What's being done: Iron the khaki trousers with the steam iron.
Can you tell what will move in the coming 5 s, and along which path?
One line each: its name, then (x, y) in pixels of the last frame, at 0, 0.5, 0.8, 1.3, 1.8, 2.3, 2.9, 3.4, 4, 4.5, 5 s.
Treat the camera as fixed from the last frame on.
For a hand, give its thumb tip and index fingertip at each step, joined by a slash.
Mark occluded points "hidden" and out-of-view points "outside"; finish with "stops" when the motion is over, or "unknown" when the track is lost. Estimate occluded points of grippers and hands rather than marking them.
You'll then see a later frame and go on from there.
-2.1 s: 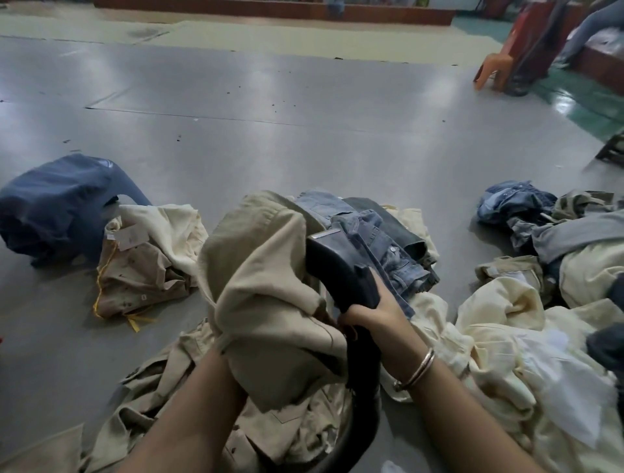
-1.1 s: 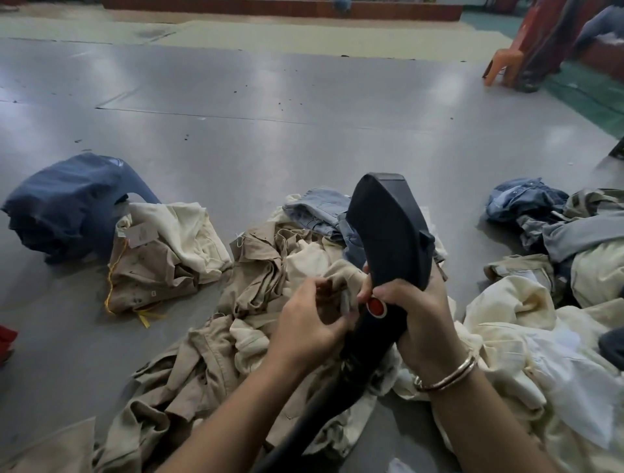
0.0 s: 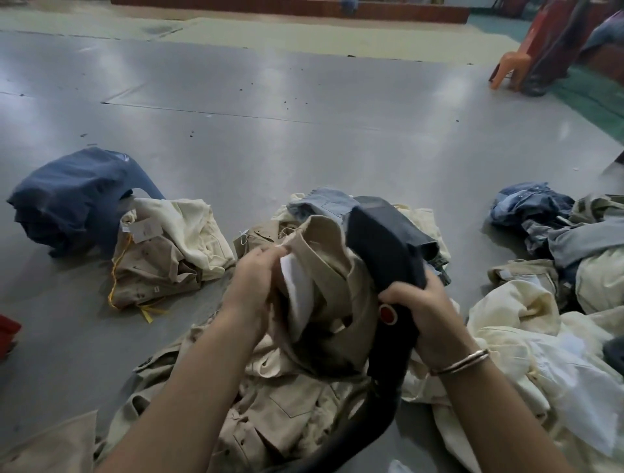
black handheld steam iron with hose: (392, 265) (441, 252) (439, 249) (424, 261) (415, 263) (463, 250) (457, 252) (406, 284) (417, 272) (413, 269) (432, 269)
khaki trousers: (327, 297) (374, 295) (372, 290) (344, 304) (339, 294) (367, 297) (368, 302) (311, 293) (318, 296) (333, 319) (325, 308)
left hand: (288, 246)/(299, 252) (358, 329)/(352, 298) (374, 317)/(372, 295) (355, 272)/(351, 264) (319, 279)/(335, 276) (372, 334)/(374, 327) (365, 293)/(370, 321) (265, 236)/(312, 236) (280, 237)/(314, 235) (313, 282)/(330, 253) (311, 275)/(337, 263)
right hand: (378, 298)/(371, 269) (426, 286)/(407, 264) (421, 288)/(405, 267) (407, 300)/(392, 275) (402, 304)/(388, 278) (472, 295)/(431, 276) (440, 281)/(430, 269) (397, 317)/(393, 295) (398, 296)/(403, 285) (398, 298)/(397, 285) (412, 292)/(419, 284)

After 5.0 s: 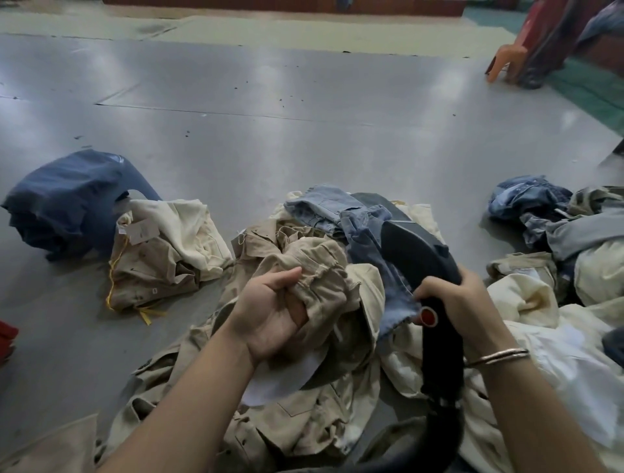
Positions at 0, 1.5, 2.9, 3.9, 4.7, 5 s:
black handheld steam iron with hose: (429, 265) (378, 286) (359, 306) (399, 259) (390, 262) (405, 262)
khaki trousers: (322, 307) (327, 312) (298, 300) (320, 316) (341, 354) (339, 321)
left hand: (307, 274)/(333, 261) (299, 260)/(335, 257) (264, 232)/(311, 237) (275, 246)/(322, 249) (347, 325)/(343, 317) (318, 284)/(328, 276)
right hand: (409, 289)/(416, 281) (370, 318)/(370, 298) (365, 343)/(356, 319) (383, 301)/(381, 268) (378, 298)/(371, 272) (386, 295)/(390, 275)

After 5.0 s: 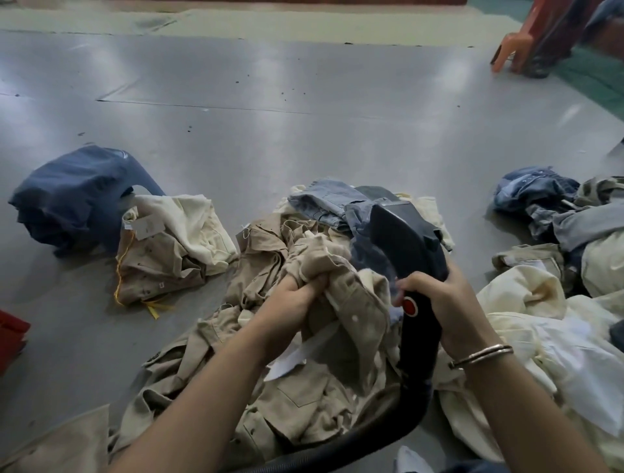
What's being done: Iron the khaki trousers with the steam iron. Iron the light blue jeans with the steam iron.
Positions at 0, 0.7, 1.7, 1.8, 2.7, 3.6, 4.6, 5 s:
black handheld steam iron with hose: (413, 252) (376, 275) (371, 270) (362, 270) (398, 268) (390, 281) (382, 296) (389, 293)
khaki trousers: (346, 312) (322, 334) (301, 355) (307, 358) (528, 327) stops
light blue jeans: (366, 244) (366, 244) (366, 244) (366, 244) (374, 247) (322, 280) (293, 271) (297, 274)
left hand: (326, 275)/(335, 267) (286, 242)/(323, 264) (302, 324)/(294, 313) (317, 329)/(315, 313) (363, 314)/(344, 313) (275, 299)/(271, 294) (324, 317)/(323, 301) (300, 307)/(306, 301)
right hand: (394, 285)/(397, 265) (372, 320)/(366, 289) (358, 302)/(361, 279) (350, 304)/(354, 278) (390, 288)/(393, 282) (386, 308)/(384, 292) (375, 326)/(374, 307) (378, 318)/(382, 306)

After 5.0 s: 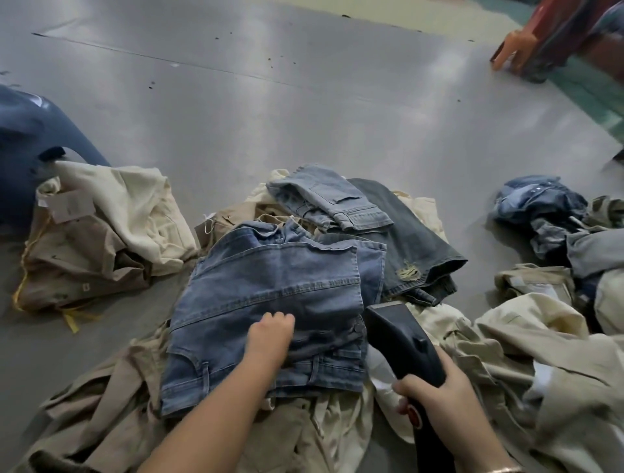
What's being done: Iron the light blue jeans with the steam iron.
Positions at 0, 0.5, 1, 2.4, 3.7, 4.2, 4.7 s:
black handheld steam iron with hose: (408, 349) (407, 352) (414, 355) (404, 318) (390, 319) (351, 344) (350, 343)
light blue jeans: (273, 307) (272, 308) (247, 315) (299, 278) (297, 297) (296, 301) (293, 304)
left hand: (273, 334)/(280, 325) (276, 382)/(286, 361) (179, 302)/(187, 300) (255, 324)/(236, 322) (308, 332)/(328, 324) (300, 343)/(317, 335) (322, 349)/(318, 337)
right hand: (391, 389)/(395, 365) (392, 394)/(394, 369) (393, 392)/(401, 371) (378, 351)/(389, 327) (373, 356)/(375, 334) (349, 385)/(343, 361) (343, 378)/(346, 359)

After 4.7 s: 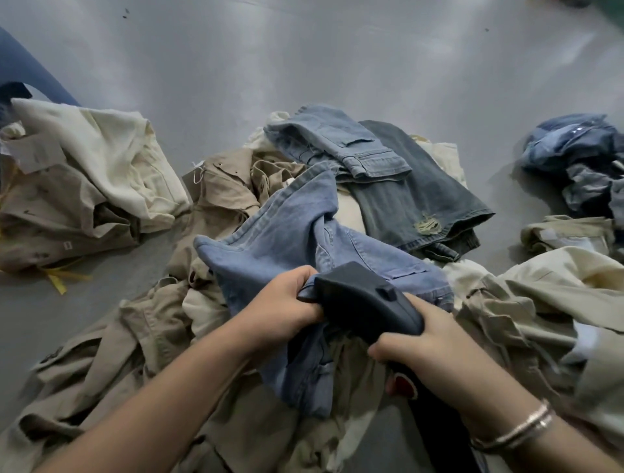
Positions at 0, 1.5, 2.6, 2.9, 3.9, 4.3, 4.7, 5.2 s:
black handheld steam iron with hose: (371, 307) (364, 324) (357, 323) (373, 267) (430, 287) (427, 294) (423, 303) (408, 285)
light blue jeans: (297, 258) (292, 262) (294, 256) (289, 259) (303, 263) (313, 255) (305, 257) (307, 259)
left hand: (334, 313)/(328, 299) (283, 287)/(298, 297) (289, 279)/(309, 291) (316, 289)/(338, 296) (299, 277)/(325, 267) (314, 280)/(319, 276) (297, 283)/(305, 279) (295, 293)/(300, 288)
right hand: (363, 349)/(365, 326) (366, 383)/(359, 343) (356, 382)/(355, 338) (342, 309)/(357, 265) (407, 341)/(406, 294) unknown

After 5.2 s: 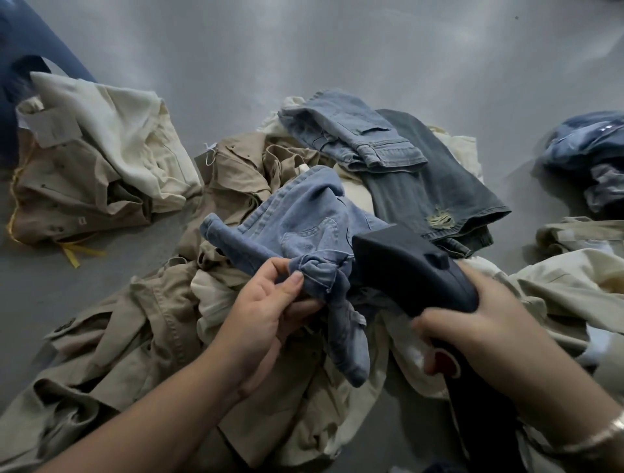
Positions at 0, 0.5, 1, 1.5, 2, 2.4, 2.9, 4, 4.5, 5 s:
black handheld steam iron with hose: (419, 275) (414, 285) (380, 265) (415, 278) (419, 283) (406, 286) (419, 285) (413, 253) (399, 267) (430, 292)
light blue jeans: (317, 244) (315, 257) (317, 267) (301, 274) (300, 295) (291, 297) (297, 292) (299, 288) (296, 299) (299, 304)
left hand: (303, 276)/(308, 272) (302, 309)/(283, 293) (342, 304)/(335, 313) (219, 231)/(220, 214) (304, 339)/(321, 326) (356, 367)/(358, 352) (375, 289)/(380, 295) (379, 282)/(399, 289) (368, 301)/(394, 319) (332, 302)/(339, 294)
right hand: (404, 330)/(412, 301) (399, 325)/(407, 305) (355, 314)/(370, 266) (395, 318)/(405, 287) (398, 320)/(412, 296) (390, 330)/(398, 298) (388, 340)/(412, 272) (395, 309)/(403, 245) (387, 316)/(397, 262) (411, 345)/(413, 285)

